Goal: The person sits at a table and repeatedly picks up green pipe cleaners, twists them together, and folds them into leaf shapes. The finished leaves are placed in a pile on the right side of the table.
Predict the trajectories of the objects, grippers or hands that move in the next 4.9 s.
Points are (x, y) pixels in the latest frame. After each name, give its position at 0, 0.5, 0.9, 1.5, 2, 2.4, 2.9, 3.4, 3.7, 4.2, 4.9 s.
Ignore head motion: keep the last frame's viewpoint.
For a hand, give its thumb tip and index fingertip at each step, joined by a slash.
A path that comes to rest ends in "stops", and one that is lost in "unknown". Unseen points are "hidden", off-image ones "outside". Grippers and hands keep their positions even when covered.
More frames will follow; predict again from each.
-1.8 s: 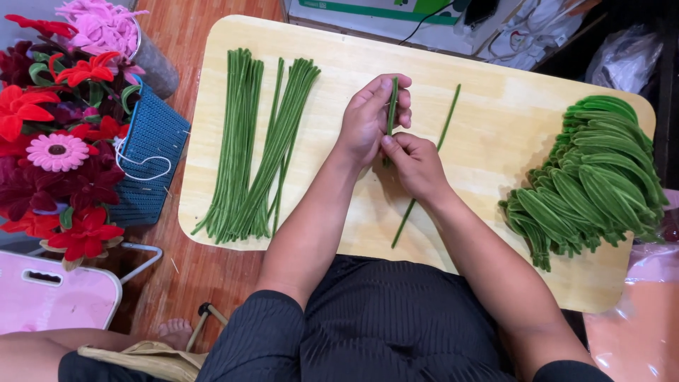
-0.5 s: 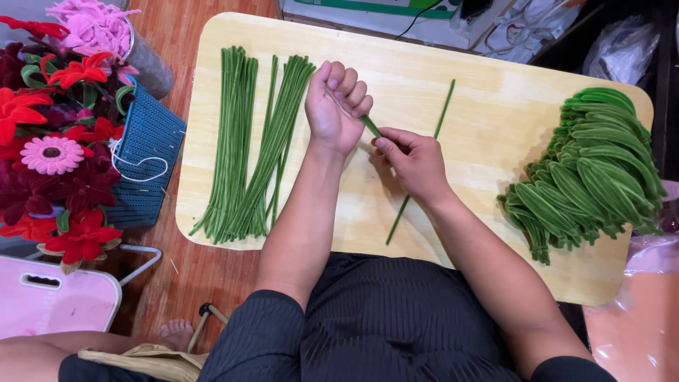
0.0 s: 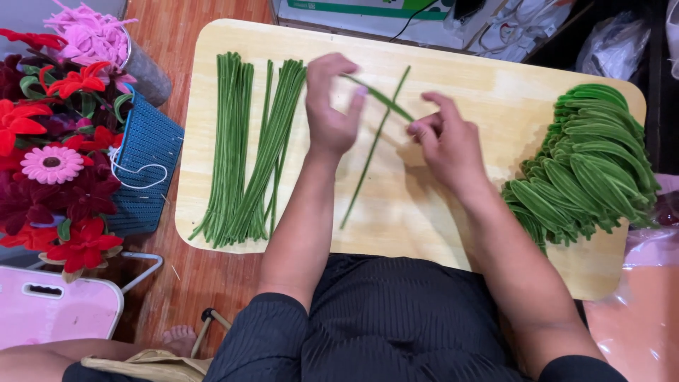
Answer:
green pipe cleaner: (380, 97) (324, 63) (333, 76) (359, 88) (384, 98) (342, 95) (414, 124) (421, 122) stops
green pipe cleaner: (373, 146) (373, 146) (384, 120) (406, 155) (407, 122) (383, 110) (481, 151) (446, 147) (504, 84) (546, 74) (527, 112)
left hand: (360, 85)/(356, 70) (337, 62)/(335, 48) (338, 62)/(327, 59) (369, 75)/(355, 77) (397, 101)/(392, 90) (332, 63)/(356, 59) (426, 117)/(432, 127) (435, 120)/(435, 138) (432, 124)/(447, 102) (440, 121)/(448, 100) (438, 119)/(444, 115)
right hand: (413, 127)/(420, 97) (360, 107)/(368, 111) (394, 105)/(391, 111) (398, 137)/(400, 144) (401, 98)/(404, 102) (447, 144)/(449, 140) (443, 81)/(436, 75) (425, 81)/(417, 76) (530, 42)/(519, 30) (591, 43)/(582, 34) (479, 108)/(477, 89)

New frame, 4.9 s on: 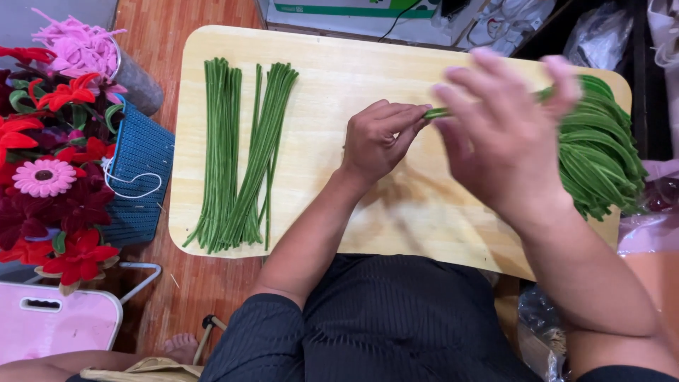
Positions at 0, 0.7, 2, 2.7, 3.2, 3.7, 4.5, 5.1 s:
green pipe cleaner: (408, 122) (442, 153) (403, 226) (414, 239) (418, 147) (446, 205) (421, 196) (433, 183)
green pipe cleaner: (477, 106) (462, 149) (422, 167) (428, 173) (424, 168) (435, 164) (428, 161) (434, 174)
left hand: (423, 117)/(429, 113) (450, 156)/(454, 152) (431, 177)/(434, 185) (430, 186)/(423, 186) (421, 179)/(423, 179) (416, 162)/(414, 165) (409, 155)/(409, 161) (413, 152)/(413, 135)
right hand: (460, 105)/(457, 85) (471, 142)/(471, 149) (455, 186)/(450, 187) (454, 184)/(451, 185) (447, 189)/(445, 190) (451, 161)/(445, 161) (433, 162)/(433, 157) (427, 157)/(423, 150)

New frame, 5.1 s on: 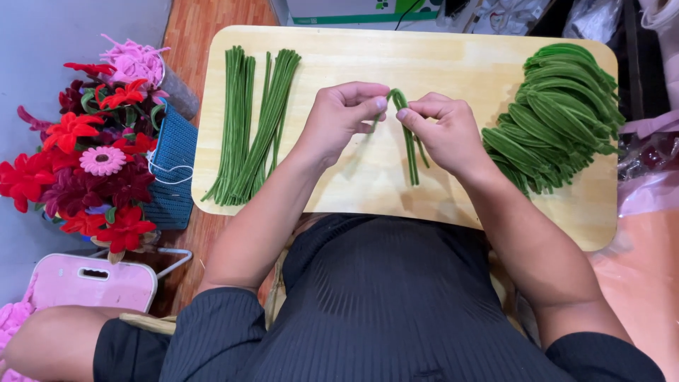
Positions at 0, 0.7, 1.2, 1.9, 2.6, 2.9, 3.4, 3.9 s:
green pipe cleaner: (407, 136) (398, 148) (408, 143) (399, 124) (401, 151) (400, 136) (392, 121) (414, 91)
green pipe cleaner: (407, 127) (406, 140) (408, 143) (399, 124) (401, 151) (400, 136) (392, 121) (414, 91)
left hand: (384, 105)/(385, 93) (383, 109)/(387, 111) (383, 102)/(389, 101) (379, 99)/(384, 99) (377, 130)/(381, 126) (369, 114)/(370, 112) (364, 97)/(363, 91) (377, 100)/(342, 46)
right hand: (401, 114)/(397, 108) (406, 124)/(399, 115) (399, 123)/(394, 117) (402, 128)/(397, 125) (401, 150)/(395, 151) (409, 142)/(403, 139) (412, 138)/(405, 137) (437, 121)/(432, 134)

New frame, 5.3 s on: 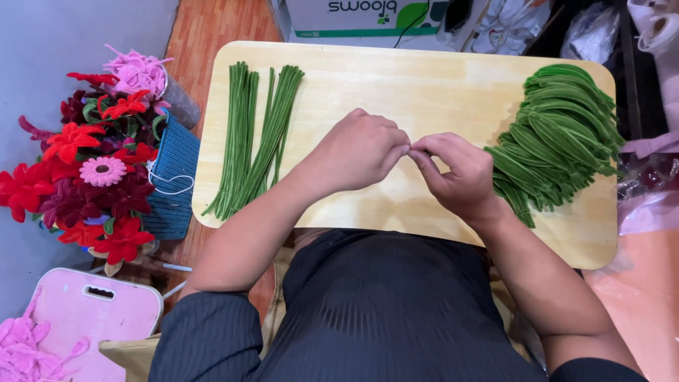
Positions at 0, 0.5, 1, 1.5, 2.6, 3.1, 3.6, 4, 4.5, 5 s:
green pipe cleaner: (405, 151) (402, 143) (414, 155) (407, 152) (400, 125) (404, 163) (403, 124) (405, 143) (401, 94) (388, 103)
green pipe cleaner: (405, 151) (402, 143) (414, 155) (407, 152) (400, 125) (404, 163) (403, 124) (405, 143) (401, 94) (388, 103)
left hand: (404, 148)/(395, 159) (391, 140)/(375, 158) (410, 156)/(397, 162) (407, 153)/(386, 154) (396, 125)/(393, 142) (405, 163)/(401, 176) (400, 122)/(392, 142) (394, 137)/(397, 155) (421, 125)/(425, 126) (406, 103)/(402, 89)
right hand: (411, 149)/(412, 149) (428, 146)/(431, 143) (424, 123)/(424, 128) (414, 137)/(414, 134) (410, 127)/(413, 129) (410, 158)/(409, 161) (415, 123)/(419, 129) (409, 135)/(411, 133) (417, 127)/(409, 143) (413, 137)/(402, 150)

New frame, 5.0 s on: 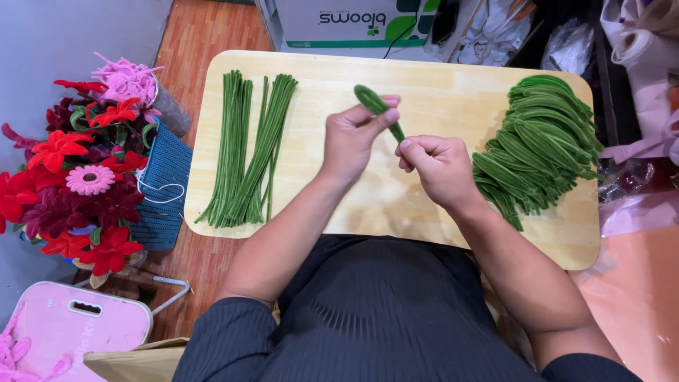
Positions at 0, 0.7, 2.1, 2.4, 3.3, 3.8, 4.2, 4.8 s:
green pipe cleaner: (382, 111) (381, 145) (498, 111) (566, 117) hidden hidden hidden hidden
green pipe cleaner: (382, 111) (381, 145) (498, 111) (566, 117) hidden hidden hidden hidden
green pipe cleaner: hidden hidden hidden hidden hidden hidden (270, 104) (322, 72)
left hand: (400, 111)/(396, 97) (359, 129)/(360, 122) (436, 153)/(441, 148) (484, 154)/(489, 151) (260, 133)/(254, 128) (246, 138)/(251, 146) (262, 144)/(257, 128) (257, 113)/(266, 112)
right hand: (406, 144)/(396, 157) (407, 167)/(402, 182) (535, 128)/(528, 129) (599, 140)/(599, 134) (303, 138)/(298, 132) (266, 134)/(266, 136) (268, 99)/(264, 101) (359, 45)/(354, 50)

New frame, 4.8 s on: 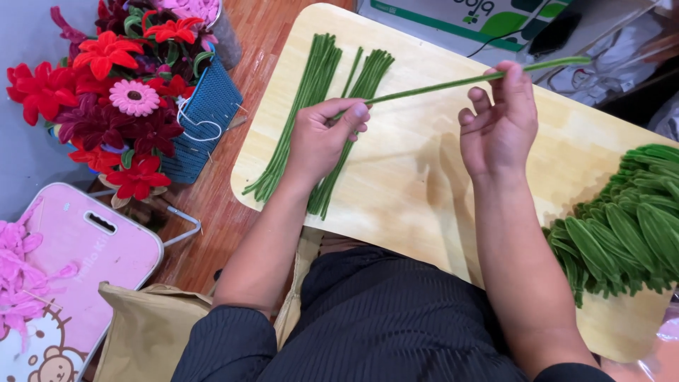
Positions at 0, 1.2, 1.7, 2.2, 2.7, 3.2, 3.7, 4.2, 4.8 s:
green pipe cleaner: (456, 84) (442, 166) (429, 142) (428, 162) (424, 157) (410, 146) (315, 139) (301, 133) (312, 126)
green pipe cleaner: hidden hidden hidden hidden hidden hidden (341, 108) (338, 104) (344, 94)
left hand: (363, 107)/(369, 105) (447, 118)/(470, 122) (415, 98)/(432, 111) (409, 90)/(415, 109) (410, 89)/(412, 106) (418, 119)/(408, 81) (323, 132)/(316, 118) (309, 120)/(302, 115) (317, 115)/(312, 109)
right hand: (514, 67)/(503, 69) (442, 141)/(433, 148) (434, 168)/(443, 152) (449, 173)/(440, 156) (432, 182)/(428, 171) (446, 171)/(443, 165) (362, 114)/(359, 106) (333, 100)/(351, 108) (356, 74)/(353, 75)

